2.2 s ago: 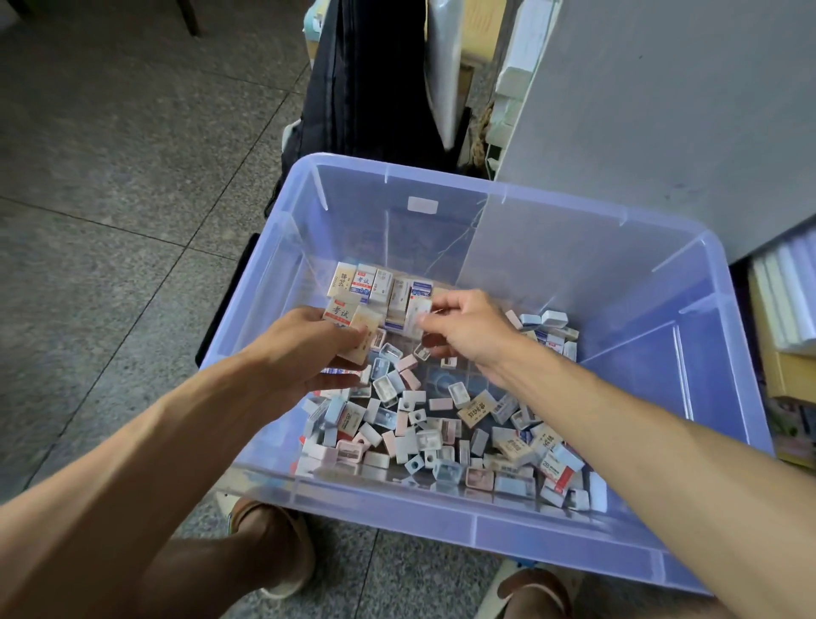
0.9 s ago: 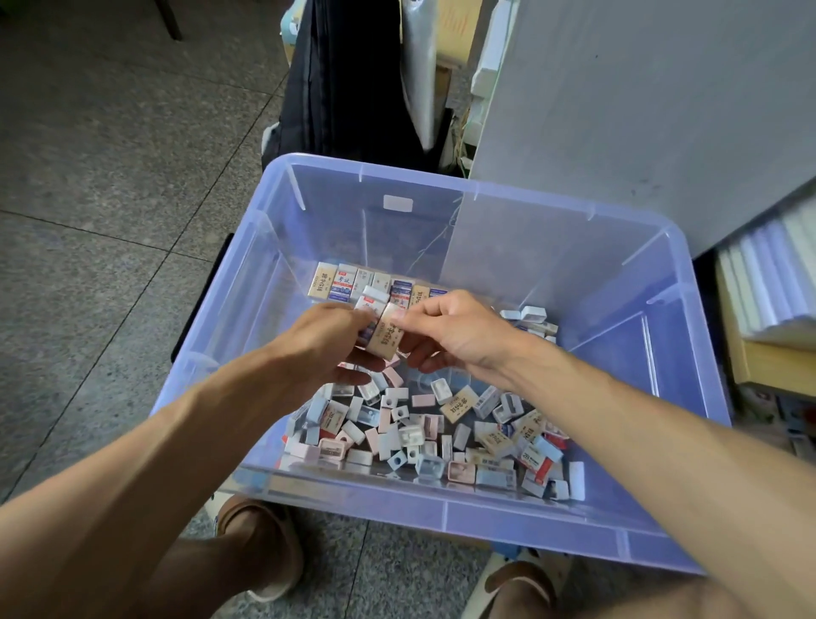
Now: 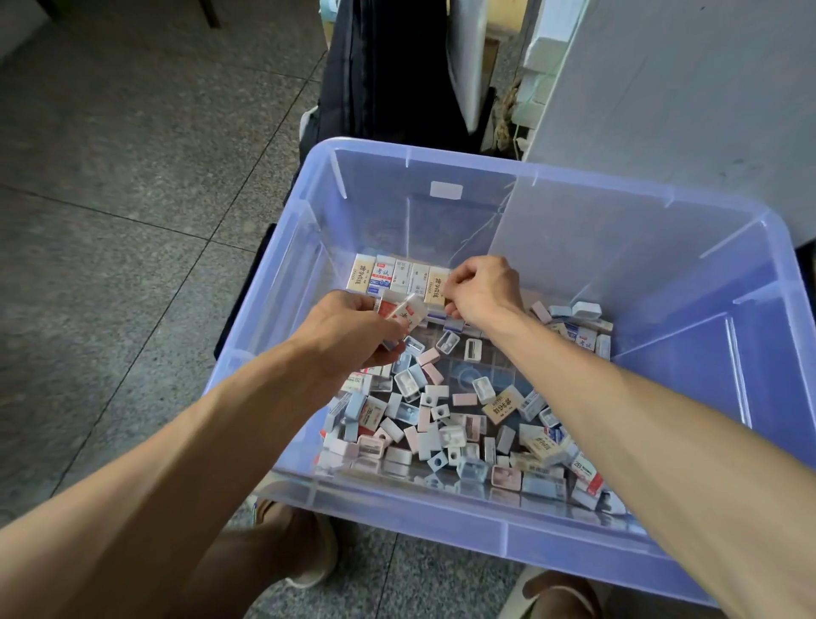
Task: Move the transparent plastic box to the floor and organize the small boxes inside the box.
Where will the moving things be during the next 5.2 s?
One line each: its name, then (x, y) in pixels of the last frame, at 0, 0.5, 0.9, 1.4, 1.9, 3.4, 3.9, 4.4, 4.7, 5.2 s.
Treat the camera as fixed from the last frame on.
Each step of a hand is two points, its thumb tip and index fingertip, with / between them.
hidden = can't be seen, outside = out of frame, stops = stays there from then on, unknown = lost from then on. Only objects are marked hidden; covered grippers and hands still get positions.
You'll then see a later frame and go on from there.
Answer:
white, red and blue boxed eraser: (408, 310) (447, 317) (477, 306) (457, 291) stops
red boxed eraser: (388, 309) (426, 316) (420, 310) (415, 317) (448, 309) (477, 294) stops
beige boxed eraser: (546, 334) (546, 334) (546, 334) (546, 334) (546, 334) (546, 334) (546, 334) (546, 334) (550, 348) (556, 371)
left hand: (402, 330)/(401, 325) (451, 338)/(447, 329) (424, 312)/(427, 328) (420, 312)/(416, 328) (453, 329)/(453, 327) (434, 300)/(438, 274) (434, 305)/(435, 290) (435, 419)/(458, 362) (451, 423)/(466, 376) (531, 415)/(513, 388)
right hand: (445, 288)/(445, 288) (441, 336)/(440, 336) (477, 306)/(485, 312) (462, 300)/(466, 296) (445, 316)/(447, 322) (481, 308)/(476, 297) (498, 317)/(494, 300) (550, 380)/(544, 316) (536, 362)/(533, 340) (557, 382)/(542, 364)

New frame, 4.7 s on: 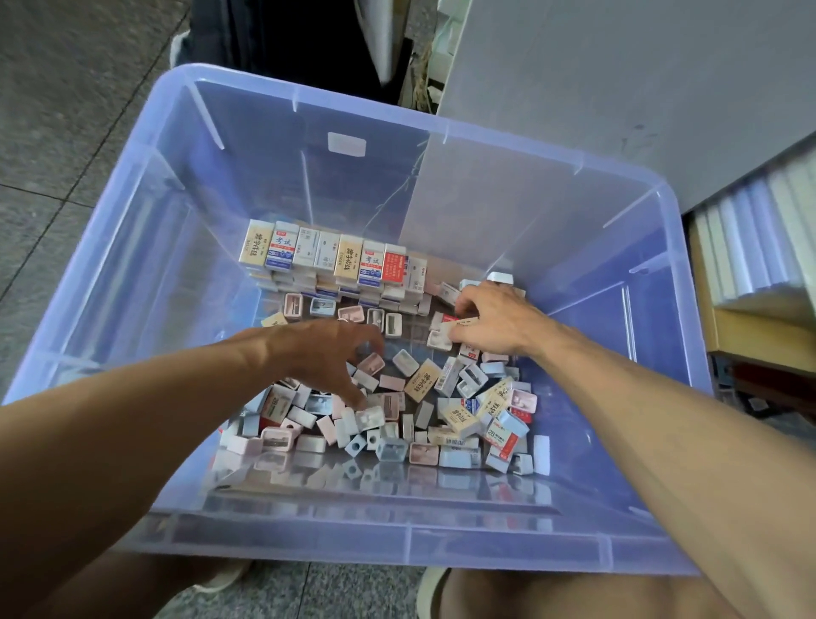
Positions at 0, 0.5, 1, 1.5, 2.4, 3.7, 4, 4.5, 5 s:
red boxed eraser: hidden (453, 349) (453, 349) (453, 349) (457, 293) (426, 275) (418, 269) stops
white, red and blue boxed eraser: hidden hidden hidden hidden (487, 327) (435, 314) (427, 309) (437, 278) (362, 255)
beige boxed eraser: (464, 320) (467, 343) (470, 339) (467, 342) (478, 289) (450, 303) (437, 298) (469, 300) (400, 303)
beige boxed eraser: (423, 380) (423, 380) (431, 391) (434, 406) hidden (316, 291) (323, 276) (326, 278) (273, 316)
beige boxed eraser: (462, 420) (462, 420) (462, 420) (462, 420) (444, 408) (329, 323) (335, 311) (335, 315) (283, 362)
beige boxed eraser: hidden (458, 436) (458, 436) (458, 436) (458, 436) (290, 309) (298, 296) (300, 297) (238, 342)
left hand: (369, 403)/(384, 352) (449, 387)/(433, 360) (428, 392)/(438, 380) (454, 451)/(444, 396) (455, 438)/(460, 420) (340, 330)/(332, 331) (340, 318)/(339, 317) (342, 322)/(338, 320) (293, 359)/(284, 364)
right hand: (454, 333)/(451, 311) (474, 352)/(460, 335) (481, 357)/(467, 349) (479, 353)/(468, 354) (470, 308)/(472, 306) (424, 290)/(427, 291) (412, 276)/(423, 284) (447, 292)/(446, 281) (355, 263)/(362, 268)

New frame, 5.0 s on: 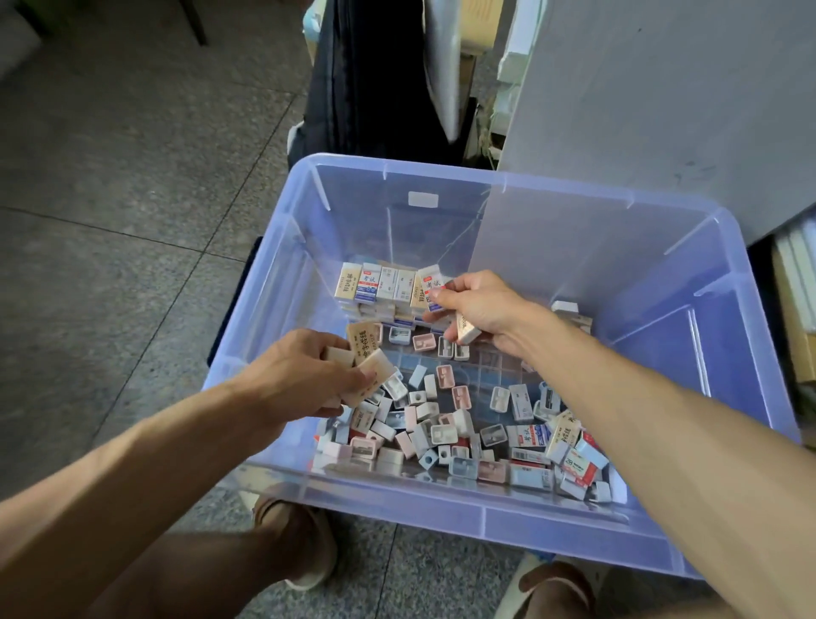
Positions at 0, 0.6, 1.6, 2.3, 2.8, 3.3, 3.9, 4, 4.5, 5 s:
white, red and blue boxed eraser: (433, 288) (351, 282) (346, 277) stops
beige boxed eraser: (467, 329) hidden (389, 289) (366, 276) stops
beige boxed eraser: (363, 338) (349, 330) (348, 327) (351, 325) (367, 328) (392, 315) (388, 279) stops
beige boxed eraser: (371, 375) (365, 363) (364, 360) (367, 359) (390, 359) (405, 337) (393, 289) (396, 289) (407, 288) (406, 285)
beige boxed eraser: (339, 357) (326, 351) (325, 348) (327, 347) (337, 345) (362, 344) (360, 334) (360, 335) (364, 336) (368, 340)
left hand: (378, 373)/(371, 378) (365, 363)/(364, 363) (368, 361)/(366, 355) (370, 357)/(364, 353) (404, 352)/(377, 363) (390, 379)/(393, 370) (358, 360)/(373, 337) (360, 361)/(372, 339) (367, 359)/(371, 338) (369, 356)/(371, 336)
right hand: (427, 295)/(433, 299) (345, 275)/(373, 291) (391, 293)/(398, 279) (375, 291)/(374, 264) (386, 341)/(384, 342) (398, 324)/(393, 332) (387, 275)/(398, 277) (398, 277)/(408, 282) (415, 287)/(422, 283) (393, 298)/(407, 270)

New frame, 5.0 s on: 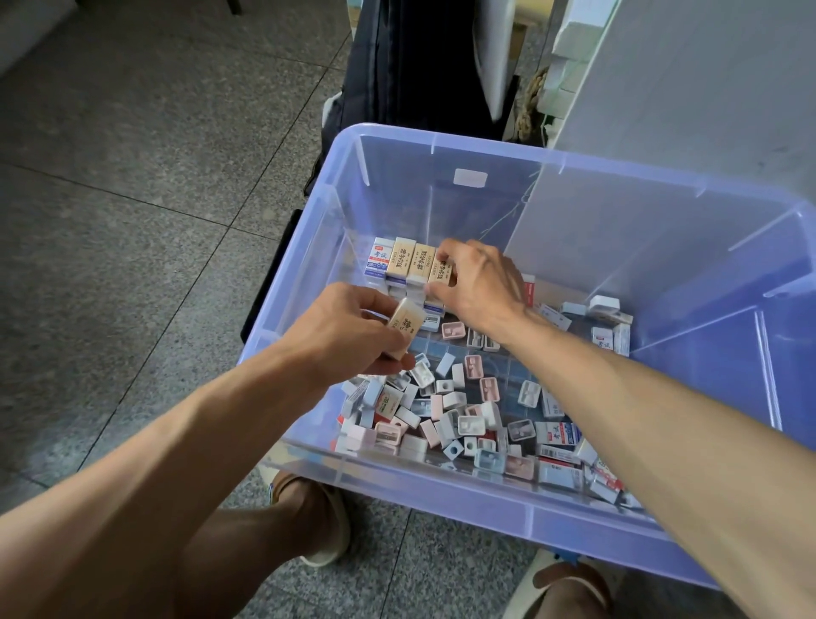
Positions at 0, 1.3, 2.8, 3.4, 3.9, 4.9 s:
beige boxed eraser: (405, 324) (526, 329) (541, 340) (548, 336) (539, 325) (526, 307)
white, red and blue boxed eraser: hidden hidden (443, 365) (444, 362) (451, 361) (464, 360)
left hand: (404, 341)/(406, 321) (383, 409)/(418, 349) (445, 386)/(450, 358) (456, 375)/(445, 350) (446, 389)/(442, 366) (468, 387)/(469, 346)
right hand: (426, 283)/(442, 254) (518, 306)/(524, 310) (529, 321)/(538, 327) (541, 316)/(545, 320) (545, 300)/(546, 304) (534, 305)/(530, 298)

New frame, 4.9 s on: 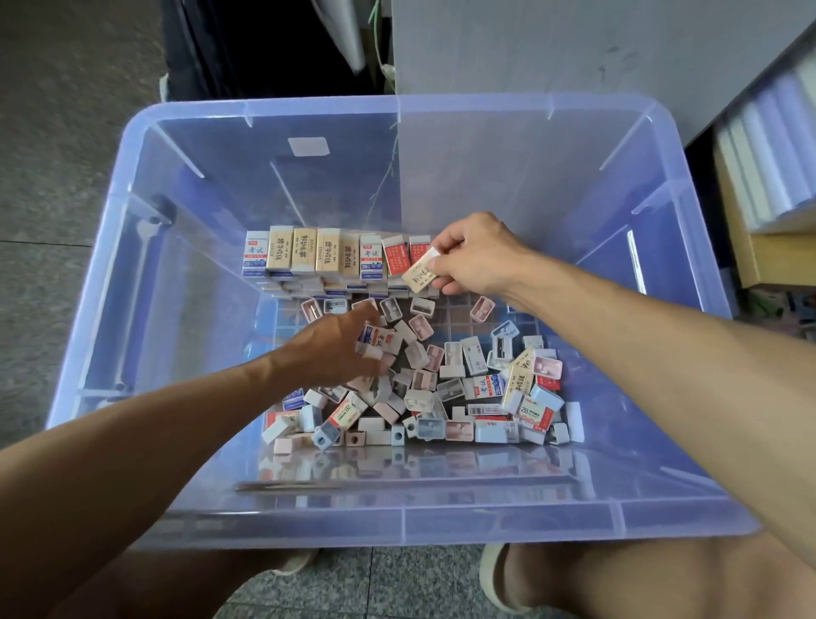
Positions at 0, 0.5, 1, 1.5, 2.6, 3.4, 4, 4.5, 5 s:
beige boxed eraser: (423, 271) (402, 259) (364, 257) (349, 253) stops
beige boxed eraser: hidden hidden (303, 348) (304, 331) (352, 295) (377, 248) stops
white, red and blue boxed eraser: (379, 338) (361, 320) (303, 314) (310, 304) (352, 271) (324, 279) (409, 273) (402, 254) (401, 252)
white, red and blue boxed eraser: hidden hidden hidden hidden (340, 325) (327, 320) (354, 337) (346, 328) (358, 321)
left hand: (387, 365)/(382, 322) (372, 328)/(356, 326) (314, 315)/(303, 338) (308, 301)/(308, 319) (333, 272)/(337, 294) (321, 277)/(328, 291) (364, 302)/(364, 312) (350, 286)/(352, 301) (349, 292)/(361, 300)
right hand: (431, 266)/(427, 259) (408, 238)/(402, 240) (369, 239)/(368, 233) (360, 267)/(357, 249) (350, 316)/(353, 311) (373, 250)/(385, 260) (414, 279)/(415, 276) (399, 243)/(411, 246) (429, 246)/(436, 263)

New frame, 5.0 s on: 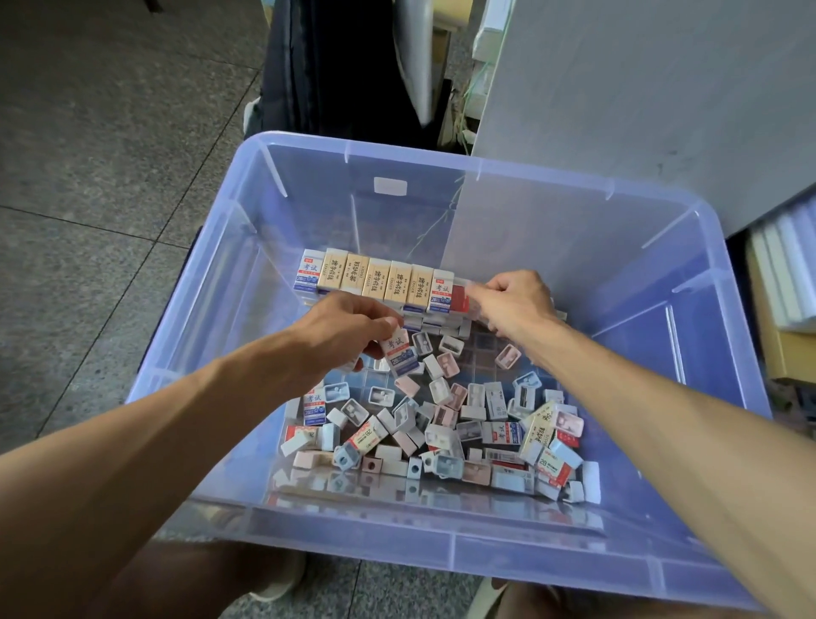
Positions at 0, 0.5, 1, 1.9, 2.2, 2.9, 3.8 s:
white, red and blue boxed eraser: (399, 351) (406, 358) (424, 363) (471, 330) stops
white eraser with red end: hidden hidden hidden (420, 358) (429, 361) (503, 331) (487, 323)
left hand: (394, 322)/(403, 331) (398, 328)/(402, 337) (407, 345)/(405, 344) (406, 370)/(415, 342) (413, 371)/(420, 341) (432, 393)/(431, 375) (467, 407)/(459, 364)
right hand: (469, 291)/(474, 307) (471, 348)/(476, 302) (476, 371)/(465, 355) (475, 328)/(479, 336) (488, 326)/(489, 342) (510, 334)/(507, 343) (487, 405)/(487, 372)

